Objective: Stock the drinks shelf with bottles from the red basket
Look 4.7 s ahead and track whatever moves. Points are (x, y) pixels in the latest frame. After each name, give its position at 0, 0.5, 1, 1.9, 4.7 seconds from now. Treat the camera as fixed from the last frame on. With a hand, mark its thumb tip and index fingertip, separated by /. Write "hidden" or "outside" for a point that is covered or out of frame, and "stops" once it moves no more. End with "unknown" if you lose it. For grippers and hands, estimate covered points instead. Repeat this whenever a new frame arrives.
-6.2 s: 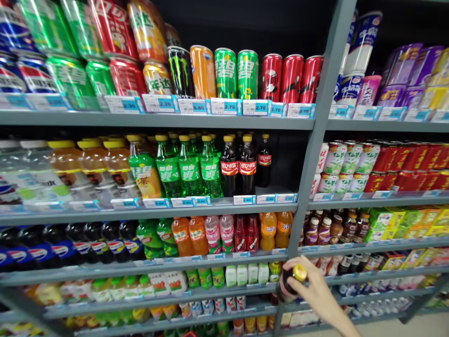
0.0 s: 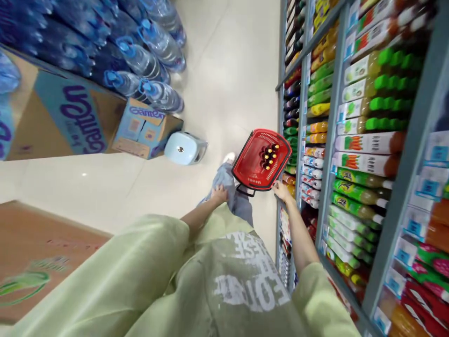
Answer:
yellow-capped Coca-Cola bottle: (265, 156) (265, 156) (264, 159) (251, 168) outside
left hand: (229, 200)/(227, 193) (223, 191)/(224, 184) (225, 184)/(226, 176) (227, 187)/(226, 178) (315, 324)/(335, 271)
right hand: (272, 186)/(272, 183) (264, 172)/(266, 169) (262, 163)/(267, 160) (252, 170)/(251, 171) unknown

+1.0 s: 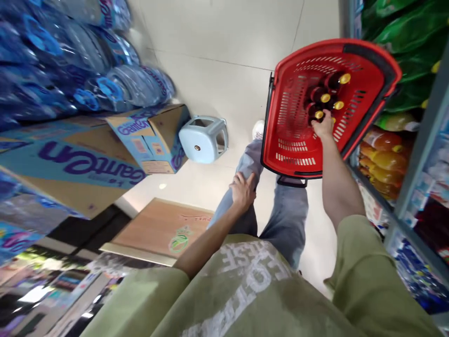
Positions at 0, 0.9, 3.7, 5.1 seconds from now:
yellow-capped Coca-Cola bottle: (315, 113) (291, 147) hidden hidden
right hand: (312, 122)/(321, 111) (294, 146)/(294, 146) unknown

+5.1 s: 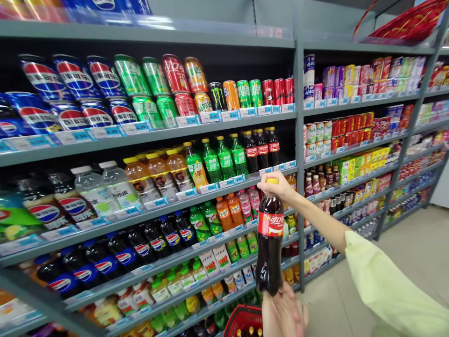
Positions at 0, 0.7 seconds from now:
left hand: (274, 283)/(290, 298) (273, 285)/(253, 261)

